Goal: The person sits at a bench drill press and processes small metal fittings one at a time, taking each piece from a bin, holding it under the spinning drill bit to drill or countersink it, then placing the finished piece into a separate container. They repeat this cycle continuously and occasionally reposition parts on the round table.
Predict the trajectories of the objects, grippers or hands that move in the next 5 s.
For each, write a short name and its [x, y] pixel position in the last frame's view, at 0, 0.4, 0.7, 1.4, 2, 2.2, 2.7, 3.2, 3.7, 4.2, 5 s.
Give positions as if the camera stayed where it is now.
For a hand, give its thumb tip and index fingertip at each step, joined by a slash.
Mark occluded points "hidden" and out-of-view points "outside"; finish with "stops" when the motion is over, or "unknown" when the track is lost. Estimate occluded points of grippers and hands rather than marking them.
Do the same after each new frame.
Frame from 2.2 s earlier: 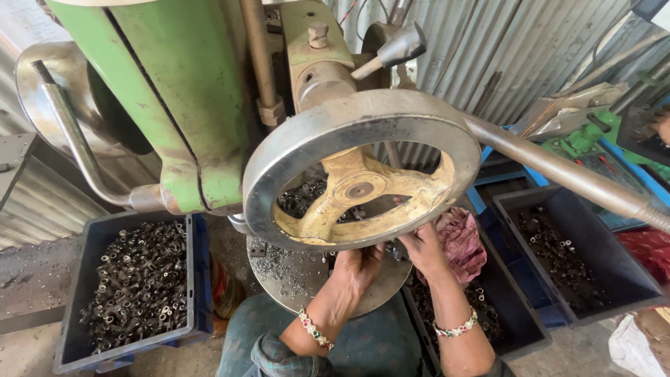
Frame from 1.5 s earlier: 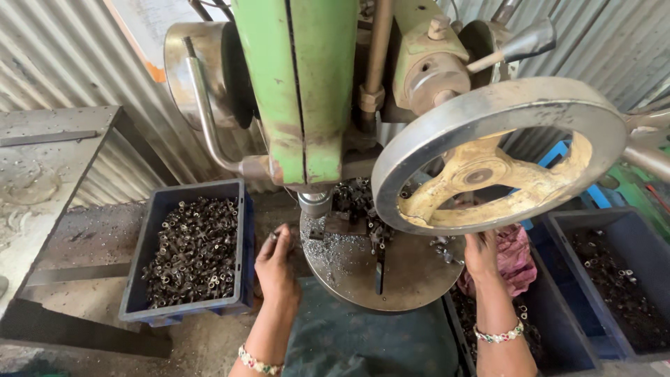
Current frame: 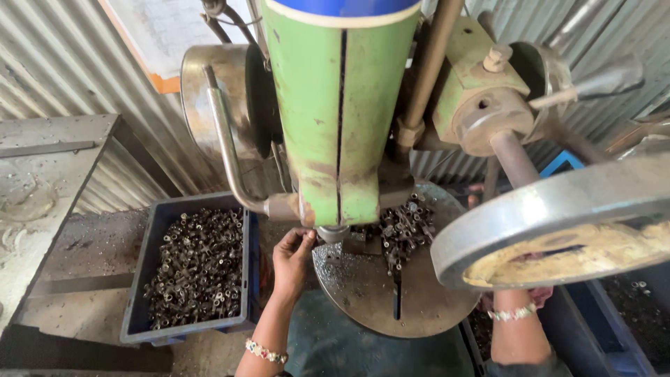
steel drill press feed lever: [491, 178] [486, 172] [483, 168] [459, 161] [442, 156] [436, 154] hidden hidden hidden [496, 149] [476, 154]
small dark metal fitting: hidden hidden hidden hidden hidden hidden hidden hidden [350, 267] [309, 241] [314, 230]
left hand: [314, 232]/[316, 232] [311, 230]/[315, 228] [292, 231]/[295, 235] [305, 217]/[312, 234] [318, 213]/[319, 226] [316, 209]/[320, 224] [334, 277]/[336, 281] [387, 257]/[382, 238] [359, 260]/[357, 259] [303, 244]/[303, 230] [312, 230]/[314, 227]
right hand: [487, 202]/[491, 191] [441, 112]/[443, 103] [461, 198]/[466, 189] [473, 218]/[477, 209] [438, 113]/[455, 89] [446, 162]/[454, 154] [453, 220]/[469, 198] [457, 208]/[466, 199] [461, 205]/[476, 190] [469, 202]/[481, 189] [453, 147]/[452, 140]

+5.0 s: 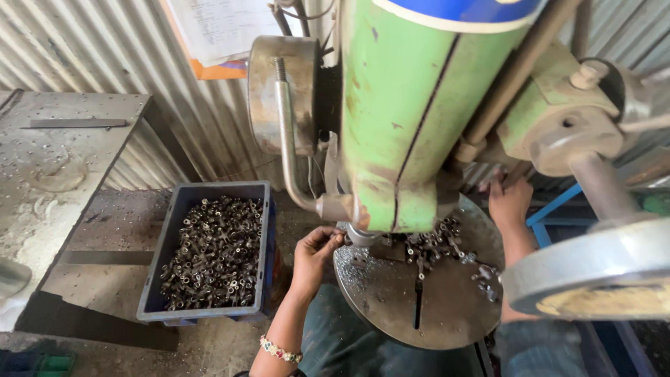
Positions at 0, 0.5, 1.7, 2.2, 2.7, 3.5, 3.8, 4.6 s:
steel drill press feed lever: [517, 173] [527, 189] hidden [545, 192] [542, 185] [538, 175] [537, 179] [527, 199]
small dark metal fitting: [343, 237] [335, 238] [339, 249] [299, 238] hidden hidden hidden hidden
small dark metal fitting: hidden hidden hidden hidden hidden [329, 263] [332, 240] [342, 239]
left hand: [342, 237]/[343, 233] [327, 233]/[329, 233] [347, 226]/[353, 230] [283, 228]/[293, 227] [414, 288]/[403, 280] [330, 261]/[329, 266] [326, 241]/[322, 236] [336, 238]/[339, 233]
right hand: [492, 164]/[492, 157] [498, 197]/[495, 190] [489, 142]/[488, 146] [499, 224]/[499, 214] [524, 224]/[535, 213] [492, 213]/[497, 200] [521, 220]/[521, 202] [498, 205]/[505, 200]

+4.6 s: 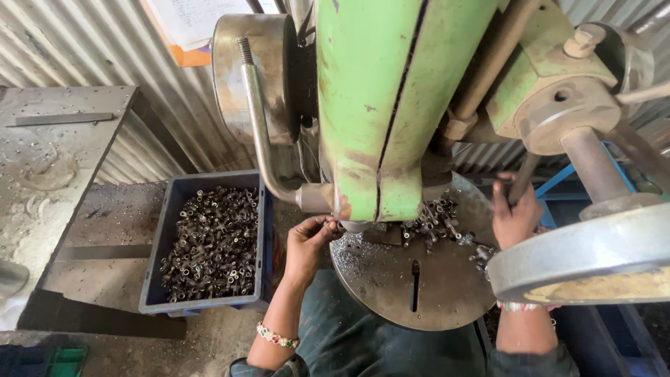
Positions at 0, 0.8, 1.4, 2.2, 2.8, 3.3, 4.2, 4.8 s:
steel drill press feed lever: [523, 176] [530, 156] [518, 173] hidden hidden [483, 150] [496, 188] hidden
small dark metal fitting: [337, 225] [320, 228] [332, 234] hidden hidden hidden hidden hidden
small dark metal fitting: hidden hidden hidden hidden hidden hidden [387, 294] [321, 235]
left hand: [332, 224]/[335, 219] [315, 217]/[317, 222] [330, 215]/[334, 222] [233, 226]/[253, 224] [480, 292]/[476, 259] [424, 271]/[428, 261] [382, 275]/[377, 272] [323, 241]/[318, 226]
right hand: [494, 184]/[502, 179] [517, 204]/[519, 196] [512, 197]/[512, 194] [532, 225]/[551, 214] [463, 222]/[479, 206] [468, 217]/[489, 200] [474, 209]/[486, 200] [482, 221]/[503, 197]

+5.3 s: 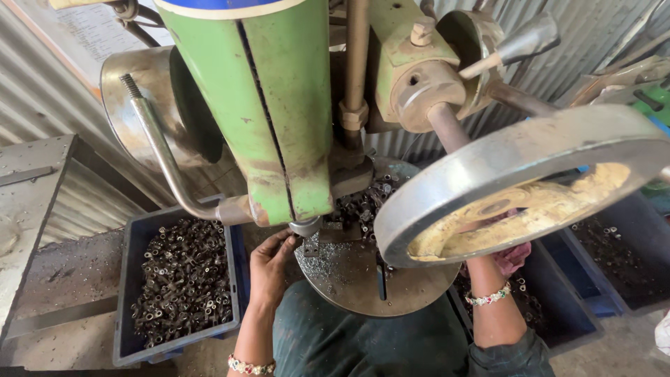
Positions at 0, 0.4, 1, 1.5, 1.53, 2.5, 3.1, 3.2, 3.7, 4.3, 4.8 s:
steel drill press feed lever: hidden hidden hidden hidden hidden [474, 123] [469, 125] [469, 126] [464, 128] [463, 141] [467, 142]
small dark metal fitting: [296, 239] [291, 240] [282, 243] [295, 243] [297, 245] [259, 278] hidden hidden hidden hidden hidden
small dark metal fitting: hidden hidden hidden hidden hidden hidden hidden hidden [280, 245] [301, 234] [296, 232]
left hand: [290, 239]/[292, 230] [288, 239]/[290, 234] [268, 234]/[274, 245] [288, 226]/[294, 231] [289, 226]/[295, 230] [230, 270]/[241, 264] [401, 271]/[391, 257] [396, 277]/[387, 254] [275, 248]/[273, 238] [294, 240]/[291, 232] [294, 228]/[297, 224]
right hand: [450, 201]/[471, 181] [423, 141]/[439, 116] [454, 197]/[472, 179] [461, 192]/[477, 175] [455, 187]/[471, 169] [464, 189]/[477, 171] [447, 181]/[463, 163] [447, 181]/[463, 162] [447, 179]/[465, 160] [470, 190]/[462, 167] [408, 105]/[417, 82]

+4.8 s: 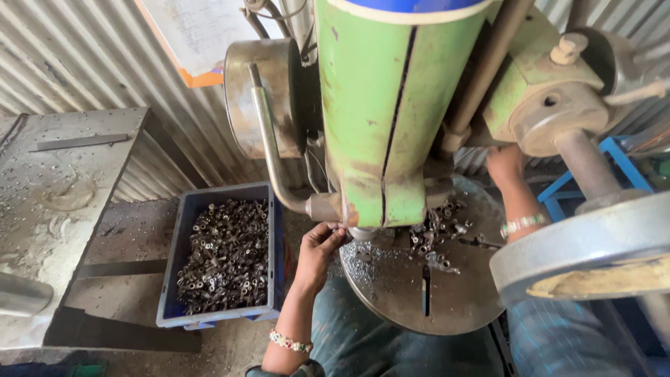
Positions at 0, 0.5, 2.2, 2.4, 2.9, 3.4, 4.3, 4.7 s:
steel drill press feed lever: [540, 168] [542, 169] hidden hidden [550, 136] [546, 146] [483, 153] [536, 154]
small dark metal fitting: hidden hidden hidden hidden [390, 282] [342, 242] [349, 228] [350, 225]
left hand: [342, 228]/[346, 225] [324, 229]/[327, 235] [402, 293]/[409, 281] [444, 284]/[447, 274] [408, 283]/[394, 276] [340, 238]/[339, 230] [347, 229]/[351, 226] [340, 224]/[342, 227]
right hand: [480, 121]/[494, 98] [520, 205]/[518, 203] [501, 210]/[523, 187] [502, 208]/[523, 186] [499, 203]/[517, 191] [500, 206]/[508, 191] [491, 128]/[493, 117] [503, 171]/[499, 168]

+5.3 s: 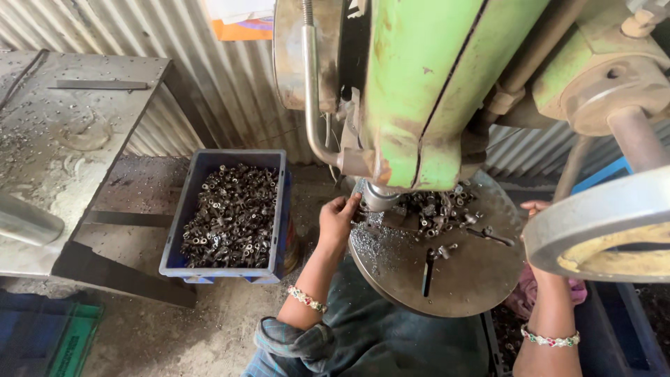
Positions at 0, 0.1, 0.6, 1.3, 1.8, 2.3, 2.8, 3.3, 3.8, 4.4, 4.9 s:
steel drill press feed lever: [571, 170] [566, 178] hidden hidden [572, 145] [561, 169] [568, 164] [575, 159] [565, 182] [571, 170] [577, 159]
small dark metal fitting: [359, 216] [359, 217] [364, 202] hidden hidden hidden hidden hidden hidden hidden hidden
small dark metal fitting: hidden hidden hidden hidden [377, 251] [360, 211] [361, 205] [347, 210] [353, 209] [356, 216] hidden
left hand: [357, 195]/[358, 207] [359, 196]/[361, 209] [367, 186]/[371, 195] [437, 267]/[439, 257] [391, 251]/[382, 241] [354, 210]/[359, 203] [359, 203]/[361, 200] [339, 200]/[342, 211] [350, 196]/[348, 205] [359, 200]/[365, 201] [290, 212]/[300, 209]
right hand: [534, 207]/[528, 202] [531, 202]/[523, 198] [514, 125]/[508, 117] [525, 200]/[531, 178] [511, 194]/[527, 190] [512, 200]/[531, 192] [511, 100]/[517, 96] [533, 215]/[531, 205] [532, 204]/[527, 201] [512, 117]/[518, 114] [532, 211]/[531, 203]

